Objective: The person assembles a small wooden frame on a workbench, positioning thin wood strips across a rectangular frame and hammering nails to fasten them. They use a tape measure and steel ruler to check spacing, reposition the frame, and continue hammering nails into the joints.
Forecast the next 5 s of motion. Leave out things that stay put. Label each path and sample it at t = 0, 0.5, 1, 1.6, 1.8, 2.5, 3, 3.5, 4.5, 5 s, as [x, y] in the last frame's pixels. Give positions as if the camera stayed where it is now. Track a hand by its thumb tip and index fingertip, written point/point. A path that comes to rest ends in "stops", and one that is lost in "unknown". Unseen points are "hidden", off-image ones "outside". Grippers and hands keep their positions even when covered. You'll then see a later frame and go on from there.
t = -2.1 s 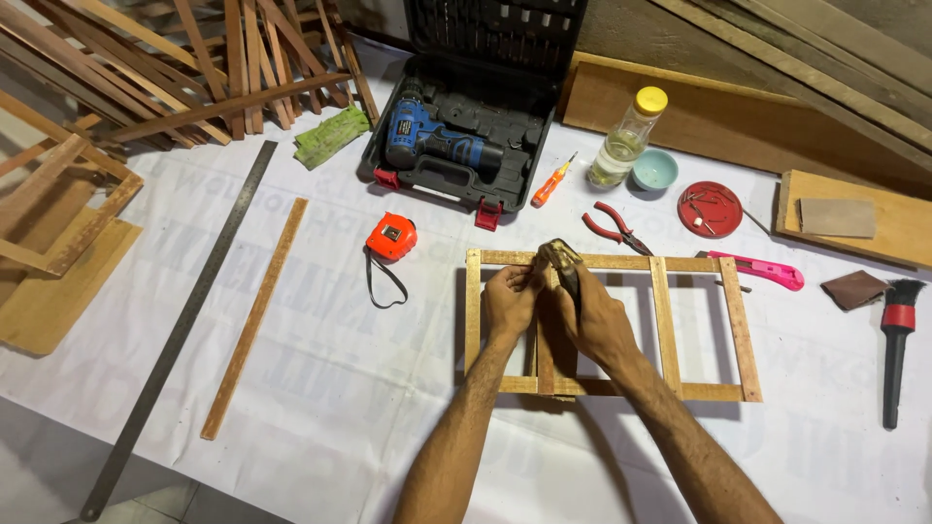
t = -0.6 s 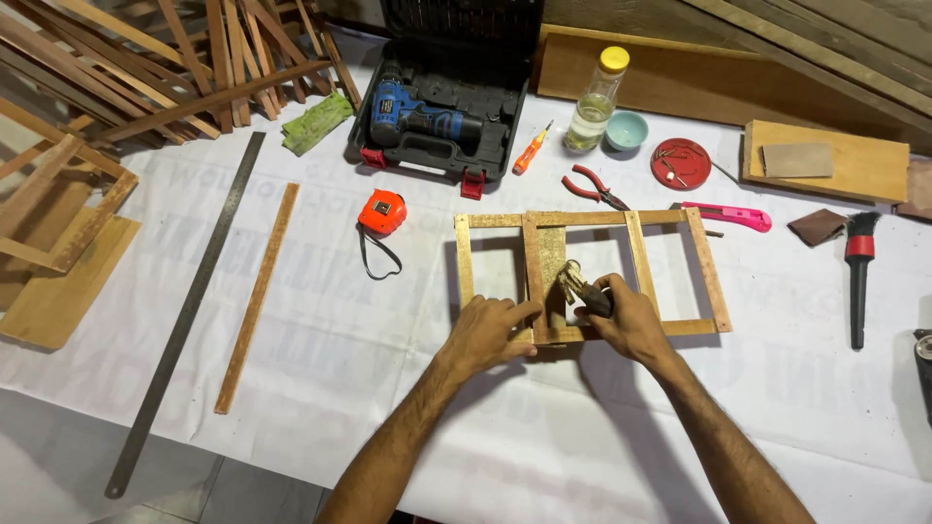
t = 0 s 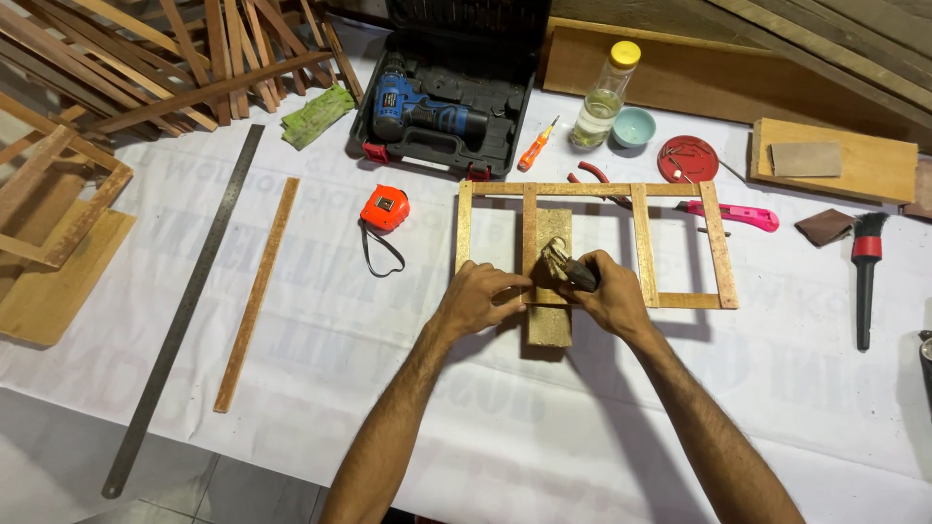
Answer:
claw hammer with black handle: [574, 269] [576, 268] [611, 268] [804, 311] [795, 315] stops
ladder-like wooden frame: [593, 245] [592, 244] [587, 245] [585, 244] [573, 246] stops
left hand: [526, 310]/[528, 285] [529, 308]/[527, 291] [540, 309]/[538, 278] [732, 327]/[736, 315] [741, 334]/[744, 324] [720, 181]/[715, 175] [667, 142]/[671, 135] [663, 145]/[672, 140] stops
right hand: [561, 289]/[580, 270] [562, 288]/[579, 270] [591, 284]/[616, 265] [783, 315]/[815, 309] [777, 320]/[809, 314] [733, 182]/[735, 171] [700, 146]/[701, 137] [695, 148]/[694, 139] [684, 156]/[680, 149] [685, 154]/[689, 154]

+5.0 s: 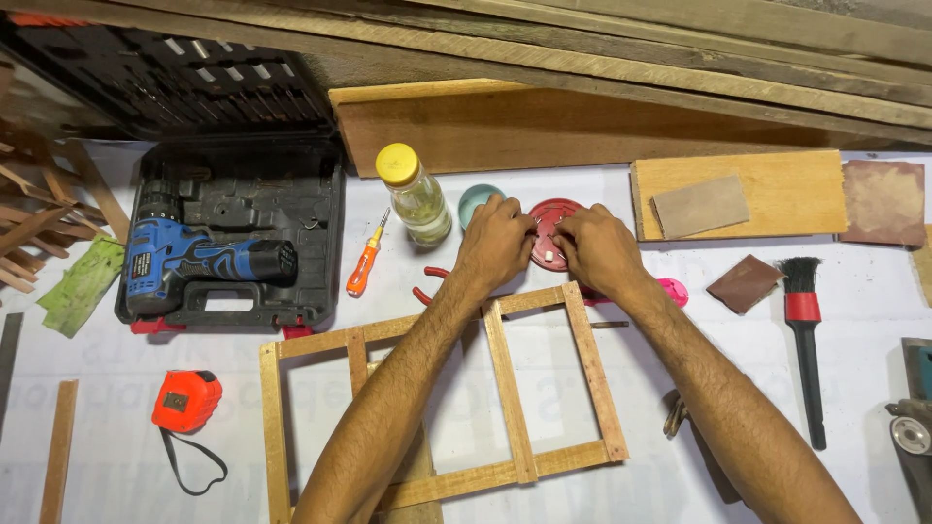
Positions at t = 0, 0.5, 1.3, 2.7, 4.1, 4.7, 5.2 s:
claw hammer with black handle: [708, 444] [708, 444] [708, 444] [441, 503] [439, 457] outside outside
ladder-like wooden frame: [441, 403] [441, 403] [441, 403] [447, 418] [471, 398] [467, 400] [459, 405]
small metal nail: hidden [534, 224] [677, 358] hidden [409, 486] [404, 468] [399, 465]
left hand: [530, 241]/[533, 228] [534, 231]/[535, 221] [677, 360]/[667, 350] [348, 523]/[349, 503] [403, 488]/[401, 478] [400, 477]/[402, 467] [399, 475]/[399, 466]
right hand: [555, 240]/[561, 236] [573, 233]/[576, 227] [685, 366]/[691, 350] outside/[438, 501] [420, 489]/[441, 447] outside outside

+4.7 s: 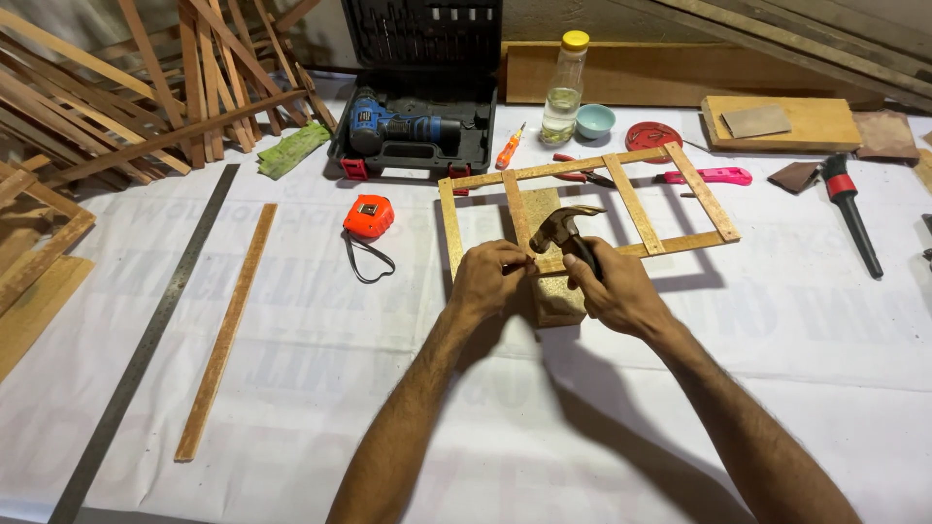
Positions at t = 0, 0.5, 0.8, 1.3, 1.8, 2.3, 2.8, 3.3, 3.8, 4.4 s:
claw hammer with black handle: [578, 249] [572, 251] [577, 244] [569, 247] [556, 237] [560, 237] [561, 235] [564, 235] [569, 241] [568, 248]
ladder-like wooden frame: [585, 213] [580, 213] [573, 217] [569, 218] [574, 215] [571, 211] [573, 210] [571, 210] stops
left hand: [529, 267]/[530, 263] [527, 267]/[528, 262] [526, 267]/[527, 260] [506, 268]/[516, 254] [521, 271]/[530, 257] [516, 262]/[532, 254] [535, 266]/[531, 258] stops
right hand: [565, 259]/[570, 251] [560, 264]/[563, 263] [561, 257]/[570, 257] [550, 267]/[567, 246] [537, 257]/[551, 242] [541, 256]/[551, 244] [540, 254]/[551, 241] [545, 249]/[557, 242] [560, 253]/[563, 246] [562, 263]/[566, 253]

